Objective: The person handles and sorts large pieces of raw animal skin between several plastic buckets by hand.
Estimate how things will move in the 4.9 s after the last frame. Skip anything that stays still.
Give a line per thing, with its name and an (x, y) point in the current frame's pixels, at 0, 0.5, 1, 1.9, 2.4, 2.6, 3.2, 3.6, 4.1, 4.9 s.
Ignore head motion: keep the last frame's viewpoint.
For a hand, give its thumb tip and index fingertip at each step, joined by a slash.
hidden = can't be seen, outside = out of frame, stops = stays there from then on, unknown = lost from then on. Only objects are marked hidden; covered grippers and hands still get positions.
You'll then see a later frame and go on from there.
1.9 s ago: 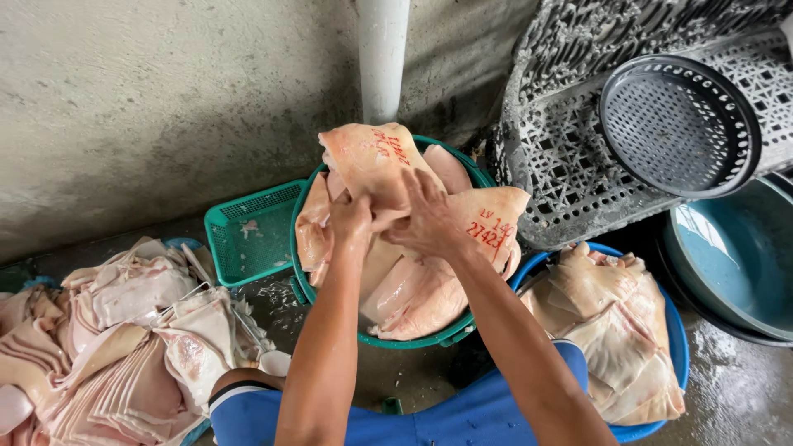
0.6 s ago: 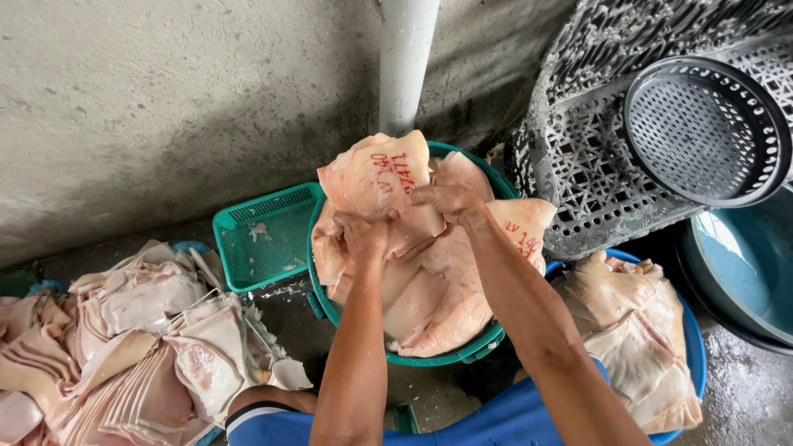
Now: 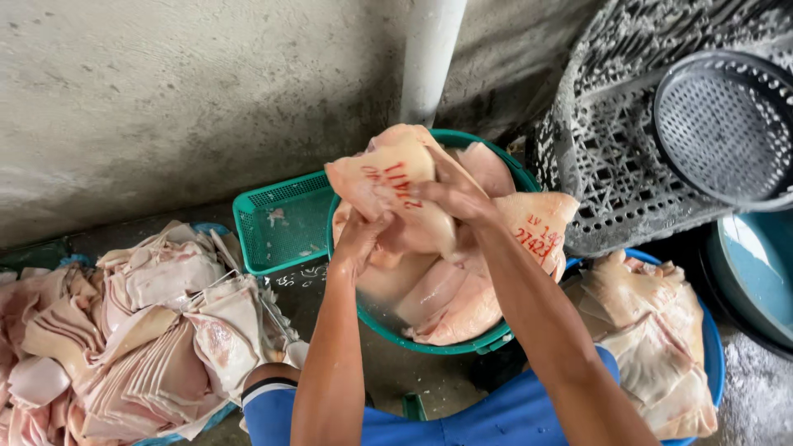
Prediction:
pig skin piece stamped 27471: (394, 192) (391, 292) (388, 284) (379, 266) (389, 267) (388, 256) (381, 270) (383, 274) (383, 278) (407, 256)
left hand: (388, 209)/(380, 197) (375, 289)/(362, 259) (373, 275)/(343, 245) (400, 300)/(395, 263) (398, 274)/(399, 240) (398, 299)/(391, 277) (358, 265)/(336, 240) (353, 261)/(328, 253) (346, 246)/(367, 249) (378, 265)/(351, 243)
right hand: (411, 186)/(417, 151) (401, 255)/(407, 224) (381, 244)/(387, 239) (406, 287)/(397, 250) (412, 296)/(409, 265) (406, 296)/(394, 266) (370, 279)/(361, 243) (387, 285)/(384, 242) (357, 279)/(358, 242) (440, 233)/(437, 215)

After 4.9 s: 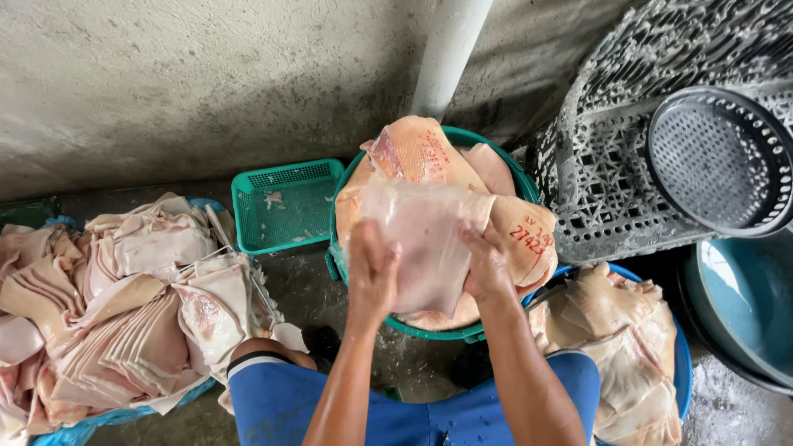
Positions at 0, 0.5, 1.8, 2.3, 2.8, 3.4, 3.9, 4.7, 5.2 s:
pig skin piece stamped 27471: (424, 242) (409, 248) (415, 240) (386, 247) (381, 268) (537, 222) (550, 228) (541, 225) (541, 225)
ridged pig skin piece with pink edge: (419, 155) (419, 155) (419, 155) (419, 155) (419, 155) (419, 155) (419, 155) (429, 157) (435, 152)
left hand: (397, 246)/(368, 225) (383, 264)/(364, 232) (387, 223)/(362, 206) (367, 259)/(359, 251) (362, 278)/(352, 265) (508, 204)/(481, 175) (492, 219)/(478, 194) (415, 214)/(406, 187) (425, 185)/(422, 185)
right hand: (459, 222)/(455, 206) (396, 276)/(407, 237) (436, 257)/(437, 232) (382, 258)/(389, 224) (374, 277)/(389, 243) (557, 238)/(565, 223) (510, 191)/(532, 173) (411, 186)/(425, 155) (433, 194)/(439, 167)

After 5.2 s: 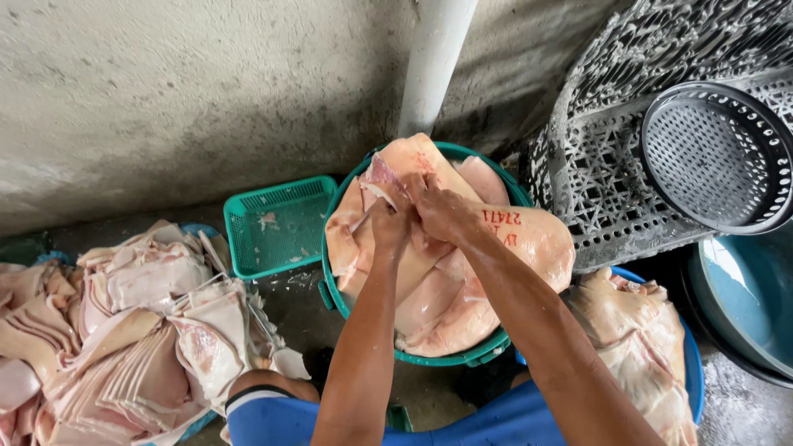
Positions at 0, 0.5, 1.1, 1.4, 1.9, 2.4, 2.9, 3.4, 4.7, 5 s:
ridged pig skin piece with pink edge: (415, 171) (414, 159) (438, 130) (389, 239) (377, 277) (392, 289) (389, 306) (391, 308) (407, 296) (412, 297)
left hand: (408, 202)/(405, 203) (411, 191)/(403, 188) (385, 224)/(382, 227) (327, 235)/(350, 224) (368, 279)/(356, 260) (398, 267)/(375, 259) (374, 264)/(372, 260) (370, 264)/(361, 249) (410, 264)/(391, 242) (421, 281)/(406, 263)
right hand: (416, 211)/(421, 184) (424, 191)/(430, 180) (472, 125)/(473, 126) (425, 251)/(424, 231) (382, 279)/(378, 253) (367, 298)/(365, 275) (369, 282)/(363, 285) (391, 270)/(397, 247) (396, 242)/(389, 226) (399, 236)/(392, 223)

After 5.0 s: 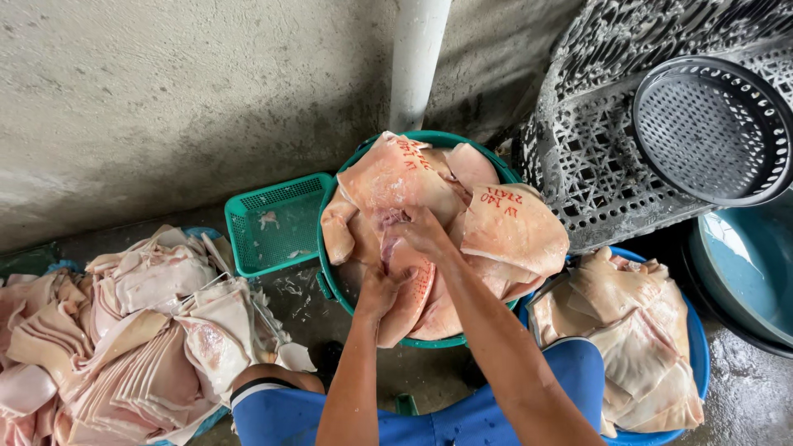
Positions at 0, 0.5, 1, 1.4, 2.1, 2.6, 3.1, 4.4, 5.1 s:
ridged pig skin piece with pink edge: (404, 285) (399, 284) (367, 284) (382, 270) (370, 280) (388, 267) (397, 255) (400, 238) (384, 288)
left hand: (415, 269)/(400, 254) (398, 270)/(392, 260) (353, 268)/(341, 250) (367, 249)/(348, 240) (357, 254)/(352, 226) (375, 258)/(357, 229) (380, 266)/(380, 260) (391, 225)/(384, 222) (364, 266)/(353, 265)
right hand: (393, 227)/(384, 214) (409, 209)/(407, 209) (400, 227)/(396, 213) (387, 250)/(382, 245) (376, 289)/(378, 283) (394, 251)/(398, 229) (387, 301)/(381, 257) (395, 235)/(412, 217) (377, 265)/(383, 255)

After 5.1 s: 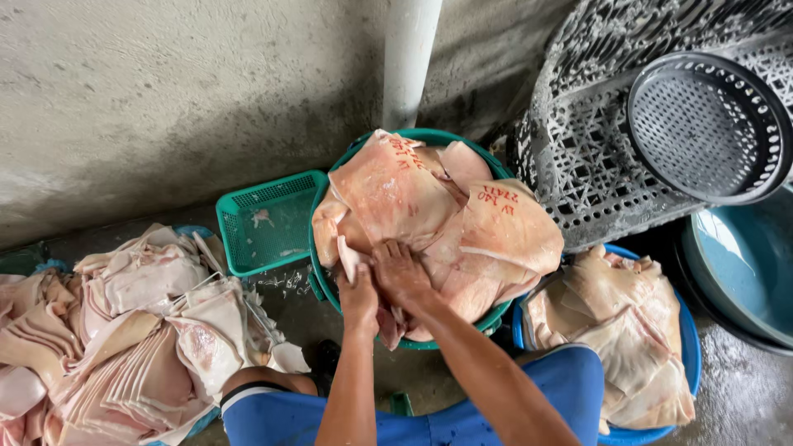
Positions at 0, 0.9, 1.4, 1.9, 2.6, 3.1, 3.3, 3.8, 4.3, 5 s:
pig skin piece stamped 27471: (509, 223) (509, 223) hidden hidden hidden hidden hidden hidden hidden (456, 166)
ridged pig skin piece with pink edge: (378, 291) (442, 275) (525, 229) (499, 240) (459, 252) (393, 255) (379, 267) (377, 251) (372, 248) (427, 205)
left hand: (358, 269)/(347, 266) (425, 234)/(427, 222) (510, 216)/(475, 210) (486, 242)/(463, 214) (455, 269)/(436, 241) (388, 282)/(383, 259) (373, 286)/(360, 262) (377, 275)/(351, 259) (363, 271)/(348, 265) (408, 224)/(389, 185)
right hand: (372, 267)/(378, 257) (437, 255)/(427, 234) (562, 219)/(556, 216) (518, 227)/(531, 227) (478, 241)/(532, 204) (431, 252)/(474, 201) (406, 271)/(424, 241) (399, 273)/(409, 254) (396, 261)/(412, 232) (451, 221)/(453, 196)

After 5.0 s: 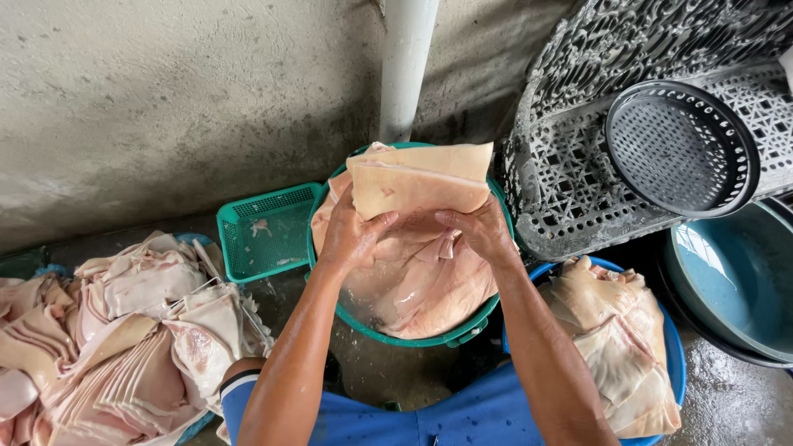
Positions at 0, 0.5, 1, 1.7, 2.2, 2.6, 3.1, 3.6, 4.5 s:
pig skin piece stamped 27471: (440, 160) (448, 148) (447, 159) (438, 192) (434, 202) (430, 208) (433, 207) (513, 207) (686, 370)
ridged pig skin piece with pink edge: (415, 198) (420, 187) (418, 198) (414, 225) (409, 234) (406, 240) (408, 239) (478, 232) (631, 356)
left hand: (398, 215)/(382, 179) (393, 205)/(384, 179) (393, 213)/(382, 186) (395, 239)/(389, 219) (393, 249)/(380, 221) (388, 256)/(378, 232) (389, 255)/(381, 234) (459, 245)/(454, 220) (630, 344)/(635, 320)
right hand: (437, 213)/(439, 191) (451, 203)/(462, 176) (445, 213)/(456, 179) (441, 238)/(452, 201) (439, 248)/(446, 213) (434, 254)/(442, 219) (436, 255)/(443, 220) (503, 255)/(522, 219) (636, 385)/(653, 377)

